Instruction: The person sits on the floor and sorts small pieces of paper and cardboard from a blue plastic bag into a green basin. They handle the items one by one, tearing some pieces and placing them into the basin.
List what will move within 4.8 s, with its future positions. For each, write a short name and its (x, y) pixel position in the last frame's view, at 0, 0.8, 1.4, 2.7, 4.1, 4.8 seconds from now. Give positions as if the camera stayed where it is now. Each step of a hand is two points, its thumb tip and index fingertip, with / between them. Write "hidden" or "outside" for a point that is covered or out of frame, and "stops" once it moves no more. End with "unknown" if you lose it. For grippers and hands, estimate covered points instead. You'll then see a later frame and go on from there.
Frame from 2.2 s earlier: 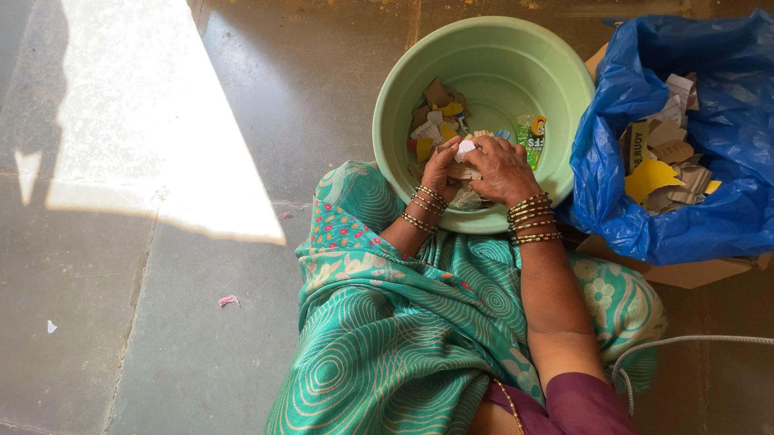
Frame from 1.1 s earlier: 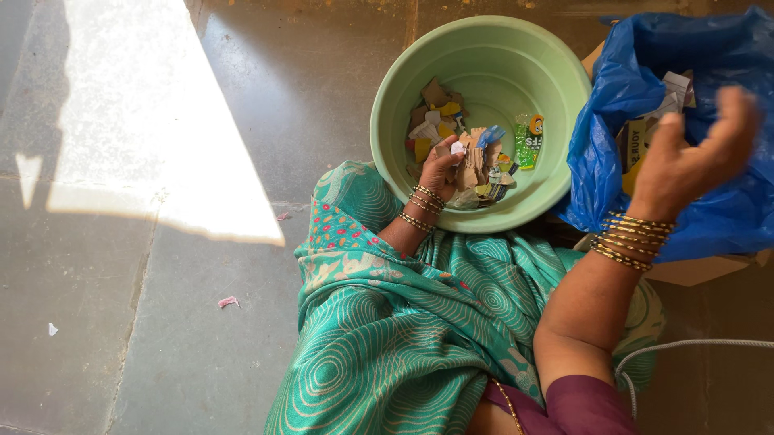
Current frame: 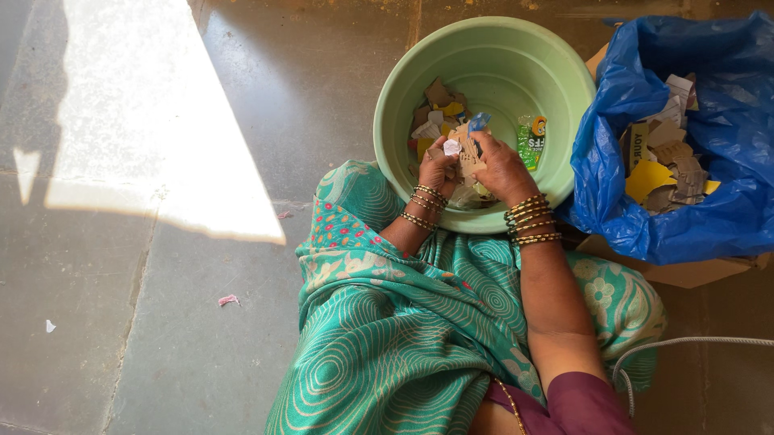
blue plastic scrap: (479, 122) (477, 125) (472, 125) (469, 134) (488, 155) (484, 151)
right hand: (475, 173)/(474, 132) (502, 148)/(507, 137) (466, 173)/(474, 162) (482, 174)/(493, 152) (506, 149)/(507, 126) (694, 122)/(714, 114)

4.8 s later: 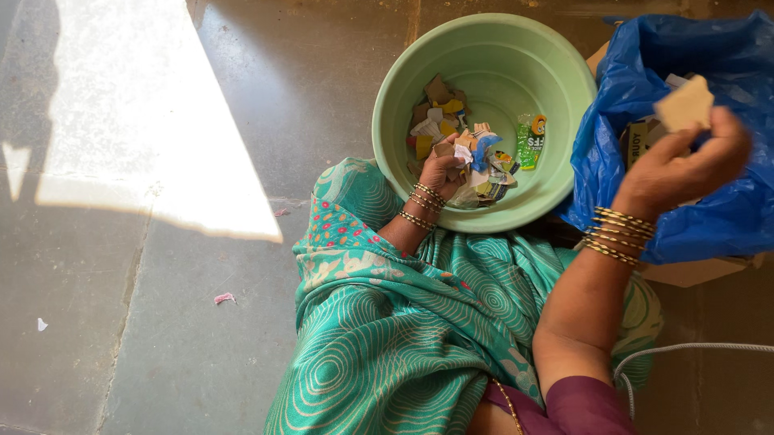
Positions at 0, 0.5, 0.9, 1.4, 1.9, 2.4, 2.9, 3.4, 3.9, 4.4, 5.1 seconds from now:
blue plastic scrap: (484, 150) (484, 166) (488, 173) (485, 168) (488, 172) (489, 178) (486, 151) (479, 165) (553, 132) (646, 174) (646, 174)
tan cardboard piece: (685, 105) (648, 176) (648, 176) (648, 176) (648, 176) (648, 176) (648, 176) (648, 176) hidden hidden hidden
white scrap with red mark: hidden (494, 139) (497, 142) (529, 127) (678, 194) stops
small yellow card piece: hidden hidden (486, 142) (487, 137) (486, 138) (502, 135) (662, 195) stops
left hand: (460, 160)/(457, 133) (463, 168)/(468, 139) (465, 170)/(471, 141) (463, 167)/(466, 138) (465, 169)/(469, 138) (466, 171)/(473, 142) (461, 162)/(458, 136) (464, 159)/(459, 136) (459, 158)/(455, 136) (452, 146)/(460, 138) (432, 137)/(472, 138)
right hand: (698, 122)/(718, 114) (517, 134)/(522, 120) (503, 145)/(511, 122) (544, 126)/(553, 110) (579, 115)/(589, 103) (518, 135)/(522, 118) (644, 114)/(664, 98) (484, 155)/(479, 141) (602, 125)/(588, 121) (529, 129)/(533, 121) (461, 167)/(459, 138)

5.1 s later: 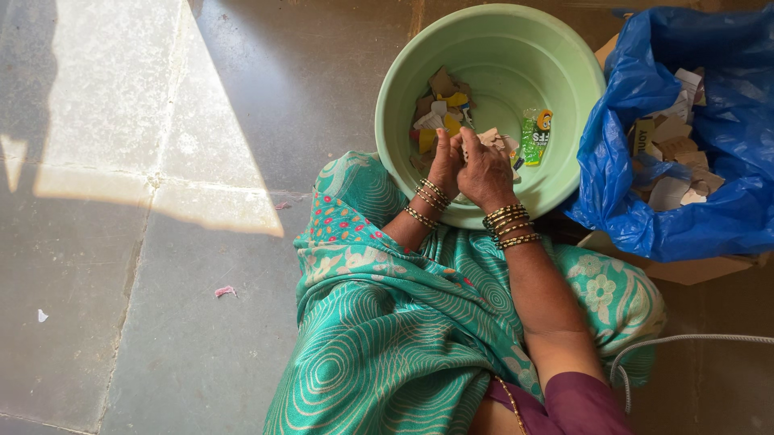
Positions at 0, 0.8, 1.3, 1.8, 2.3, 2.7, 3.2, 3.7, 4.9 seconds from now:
brown cardboard piece: (490, 141) (708, 134) (699, 171) (699, 171) (699, 171) (699, 171) (699, 171) (699, 171) hidden
large yellow-backed cardboard piece: (489, 154) (488, 154) (495, 141) (501, 141) (513, 123) (564, 130) (661, 144) stops
brown cardboard strip: hidden hidden hidden hidden hidden hidden (484, 148) (508, 130) (678, 182)
left hand: (437, 130)/(477, 131) (465, 151)/(460, 135) (464, 150)/(459, 132) (460, 150)/(454, 132) (461, 150)/(456, 134) (466, 155)/(463, 132) (465, 164)/(469, 136) stops
right hand: (466, 161)/(464, 131) (711, 132)/(748, 117) (499, 143)/(506, 116) (523, 136)/(522, 117) (548, 121)/(549, 109) (691, 129)/(709, 115) (492, 145)/(494, 128) (533, 132)/(537, 116) (502, 143)/(503, 127)

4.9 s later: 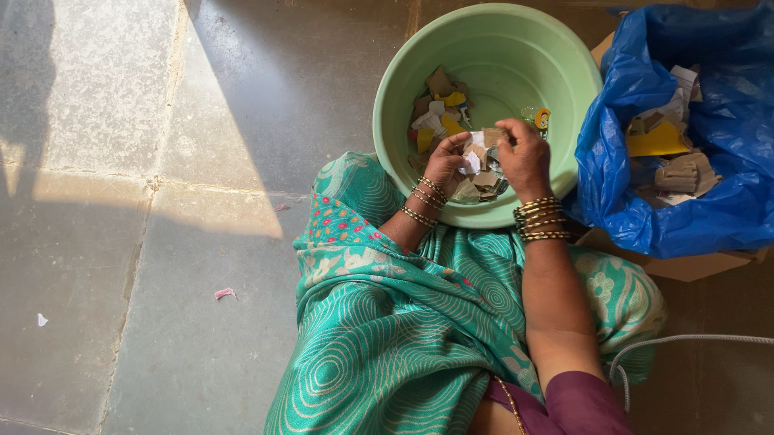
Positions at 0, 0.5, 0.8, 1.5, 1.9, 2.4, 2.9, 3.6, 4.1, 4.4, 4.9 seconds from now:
bunch of cardboard and paper scraps: (475, 152) (475, 146) (474, 147) (479, 148) (467, 142) (475, 145) (487, 170) (489, 145) hidden hidden hidden
bunch of brown, yellow and white scraps: (438, 109) (438, 109) (438, 109) (438, 109) (438, 109) (438, 109) (438, 109) (438, 109) (438, 109) (438, 109) (454, 100)
small brown cardboard square: (493, 138) (663, 180) (663, 180) (663, 180) (663, 180) (663, 180) hidden hidden hidden hidden hidden
brown cardboard rectangle: hidden hidden hidden (487, 145) (523, 122) (669, 173) stops
white paper scrap: (478, 139) (480, 125) (474, 126) (477, 123) (466, 126) (479, 127) (507, 142) hidden hidden hidden hidden
left hand: (465, 163)/(470, 135) (469, 157)/(468, 133) (468, 158)/(467, 136) (473, 164)/(476, 137) (473, 162)/(472, 138) (474, 167)/(481, 144) (481, 173)/(490, 160) (484, 149)/(487, 136) (451, 93)/(436, 62) (441, 100)/(422, 72) (447, 105)/(424, 80)
right hand: (501, 140)/(502, 124) (624, 111)/(630, 101) (491, 146)/(492, 133) (488, 145)/(492, 132) (545, 122)/(547, 113) (571, 115)/(571, 112) (518, 133)/(518, 114) (522, 138)/(538, 112) (714, 121)/(764, 104) (470, 109)/(482, 77) (452, 128)/(471, 99)

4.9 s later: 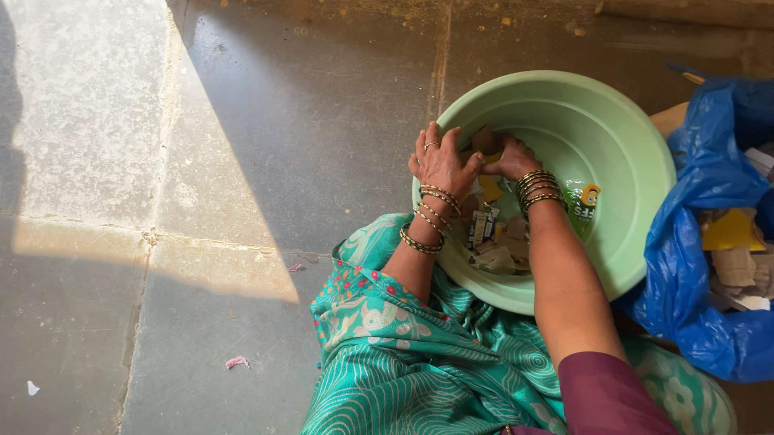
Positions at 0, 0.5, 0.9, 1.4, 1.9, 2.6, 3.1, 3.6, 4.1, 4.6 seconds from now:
green plastic basin: (544, 191) (543, 189) (546, 188) (548, 182) (549, 184) (532, 178) (534, 188) stops
bunch of brown, yellow and white scraps: (486, 151) (483, 186) (480, 207) (478, 218) (479, 225) (529, 181) (521, 223) (540, 237) (551, 245) (549, 246)
orange wrapper scrap: hidden hidden hidden hidden hidden (527, 159) (535, 174) (544, 190) (553, 208) (552, 207)
left hand: (480, 161)/(454, 129) (481, 163)/(460, 134) (484, 163)/(464, 134) (487, 159)/(469, 131) (488, 159)/(471, 132) (498, 152)/(477, 126) (489, 173)/(523, 177) (511, 212)/(519, 181) (502, 220)/(526, 189) (505, 215)/(521, 181)
right hand: (478, 173)/(499, 137) (470, 190)/(470, 172) (469, 219)/(464, 186) (468, 233)/(461, 215) (469, 234)/(458, 209) (524, 178)/(529, 145) (520, 221)/(518, 193) (545, 225)/(544, 205) (583, 197)/(560, 183) (589, 194)/(564, 184)

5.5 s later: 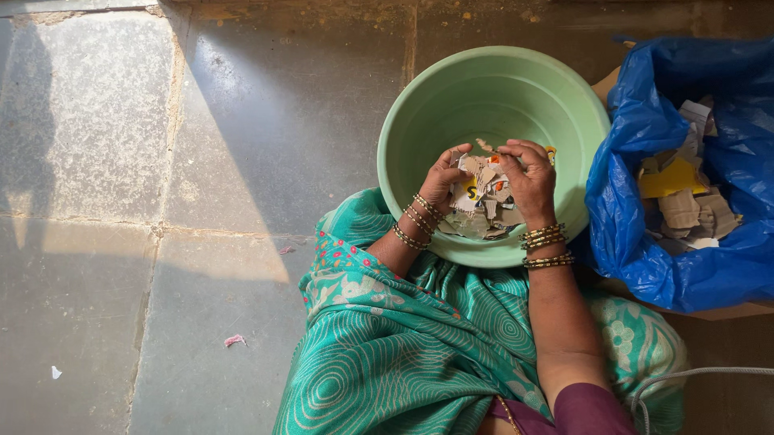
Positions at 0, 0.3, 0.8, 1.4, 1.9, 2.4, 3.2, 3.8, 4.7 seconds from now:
corrugated cardboard scrap: (498, 158) (518, 137) (702, 143) (673, 183) (673, 183) (673, 183) (673, 183) hidden hidden
orange wrapper scrap: (496, 160) (498, 158) (495, 158) (503, 160) (522, 157) (525, 155) (486, 153) (495, 163) (748, 176)
pale torn cardboard piece: hidden (511, 186) (513, 181) (515, 175) (512, 165) (519, 169) (534, 153) (669, 234) hidden
left hand: (469, 175)/(470, 147) (468, 173)/(468, 146) (467, 169)/(464, 144) (471, 170)/(470, 144) (469, 170)/(468, 144) (475, 182)/(483, 151) (465, 175)/(479, 145) (470, 181)/(488, 151) (463, 164)/(462, 143)
right hand: (503, 157)/(504, 149) (532, 152)/(535, 142) (709, 163)/(738, 156) (512, 162)/(518, 141) (535, 155)/(547, 137) (539, 152)/(549, 142) (558, 161)/(564, 149) (577, 157)/(583, 144) (635, 156)/(666, 136)

